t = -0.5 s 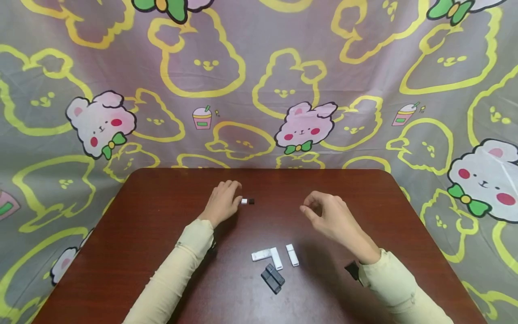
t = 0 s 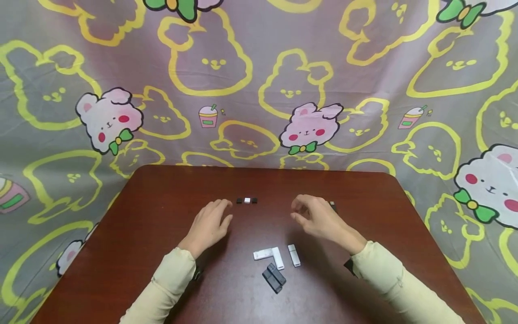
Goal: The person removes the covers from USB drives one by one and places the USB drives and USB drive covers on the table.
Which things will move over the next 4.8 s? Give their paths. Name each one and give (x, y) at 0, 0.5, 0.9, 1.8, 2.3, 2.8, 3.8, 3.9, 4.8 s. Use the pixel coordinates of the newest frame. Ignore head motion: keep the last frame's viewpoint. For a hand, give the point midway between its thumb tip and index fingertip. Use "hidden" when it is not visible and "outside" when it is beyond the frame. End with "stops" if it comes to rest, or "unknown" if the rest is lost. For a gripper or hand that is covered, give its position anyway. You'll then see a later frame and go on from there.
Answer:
white USB drive: (295, 258) (295, 258) (295, 259) (292, 239) (293, 219) (287, 220) (285, 223) (286, 223) (290, 218)
white USB cap: (291, 248) (291, 248) (291, 248) (292, 230) (292, 209) (286, 210) (282, 212) stops
left hand: (231, 212) (231, 227) (233, 236) (241, 233) (259, 217) (275, 212) (286, 214) (285, 214) (288, 218)
right hand: (292, 215) (288, 244) (292, 256) (291, 239) (291, 220) (284, 220) (283, 221) (284, 222) (283, 225)

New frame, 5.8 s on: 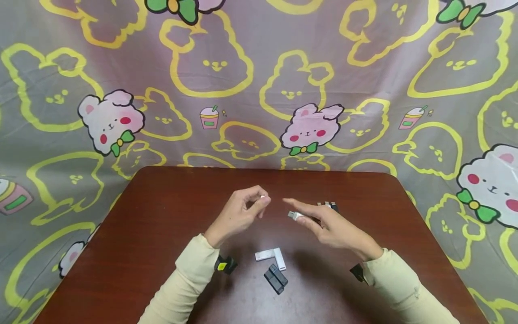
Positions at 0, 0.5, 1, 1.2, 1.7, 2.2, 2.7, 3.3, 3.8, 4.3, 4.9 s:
white USB drive: (297, 217) (313, 188) (320, 186) (320, 187) (315, 196) (311, 207) (311, 210) (312, 207) stops
right hand: (289, 210) (314, 193) (323, 190) (323, 193) (317, 202) (313, 214) (314, 218) (308, 215) (307, 219) (307, 216) (304, 209)

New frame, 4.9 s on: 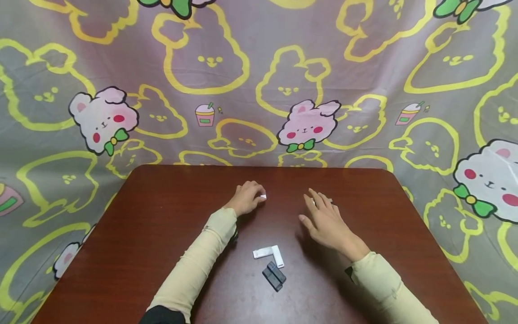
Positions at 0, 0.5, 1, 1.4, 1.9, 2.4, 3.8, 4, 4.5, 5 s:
black USB drive: (273, 282) (273, 282) (273, 282) (273, 282) (273, 282) (273, 282) (267, 277) (270, 262) (274, 227) (273, 227)
black USB cap: (265, 272) (265, 272) (265, 272) (265, 272) (265, 272) (265, 272) (263, 265) (265, 250) (272, 215) (270, 216)
left hand: (264, 198) (263, 201) (261, 201) (260, 193) (227, 186) (220, 217) (233, 232) (237, 230) (260, 216) (270, 217)
right hand: (302, 207) (294, 210) (285, 220) (284, 223) (279, 234) (271, 262) (265, 271) (265, 256) (272, 225) (271, 224)

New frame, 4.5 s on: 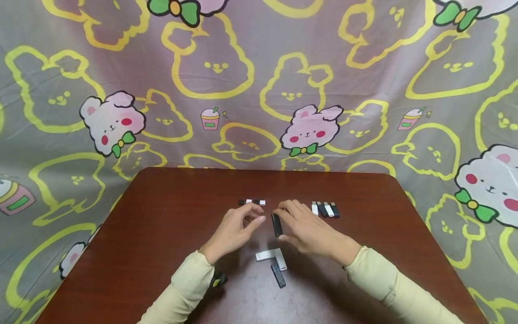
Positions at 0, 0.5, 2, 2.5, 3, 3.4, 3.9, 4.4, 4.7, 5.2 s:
black USB drive: (278, 229) (277, 229) (284, 234) (284, 233) (282, 232) (290, 213) (311, 187) (308, 200) (308, 208) (308, 210)
black USB cap: (275, 217) (273, 218) (277, 229) hidden hidden hidden hidden (261, 210) hidden hidden
left hand: (264, 217) (273, 218) (281, 233) (281, 234) (274, 221) (272, 210) (269, 212) (268, 215) stops
right hand: (275, 227) (274, 226) (274, 242) (275, 242) (274, 231) (290, 223) (311, 198) (309, 207) (307, 213) (311, 218)

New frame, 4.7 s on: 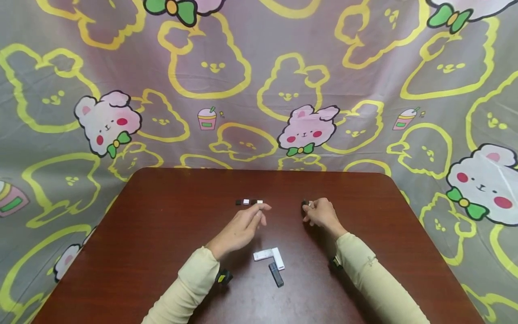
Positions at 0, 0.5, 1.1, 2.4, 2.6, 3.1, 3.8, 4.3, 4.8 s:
left hand: (267, 213) (266, 216) (262, 208) (272, 198) (272, 200) (270, 201) (250, 210) (247, 219) (240, 229)
right hand: (304, 212) (308, 217) (317, 210) (307, 213) (305, 213) (306, 212) (303, 215) (304, 217) (282, 219)

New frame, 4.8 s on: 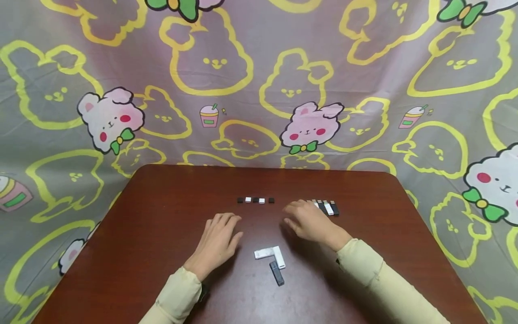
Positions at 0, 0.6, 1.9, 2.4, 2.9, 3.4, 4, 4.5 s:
white USB drive: (262, 254) (261, 253) (267, 211) (270, 216) (274, 214) (270, 212) (271, 229) (298, 194)
white USB cap: (270, 251) hidden hidden hidden (282, 213) (265, 206) (260, 222) (256, 215)
left hand: (241, 227) (230, 234) (259, 217) (265, 214) (266, 218) (266, 222) (267, 228) (261, 221)
right hand: (283, 218) (258, 255) (266, 215) (267, 220) (269, 221) (267, 220) (266, 234) (296, 201)

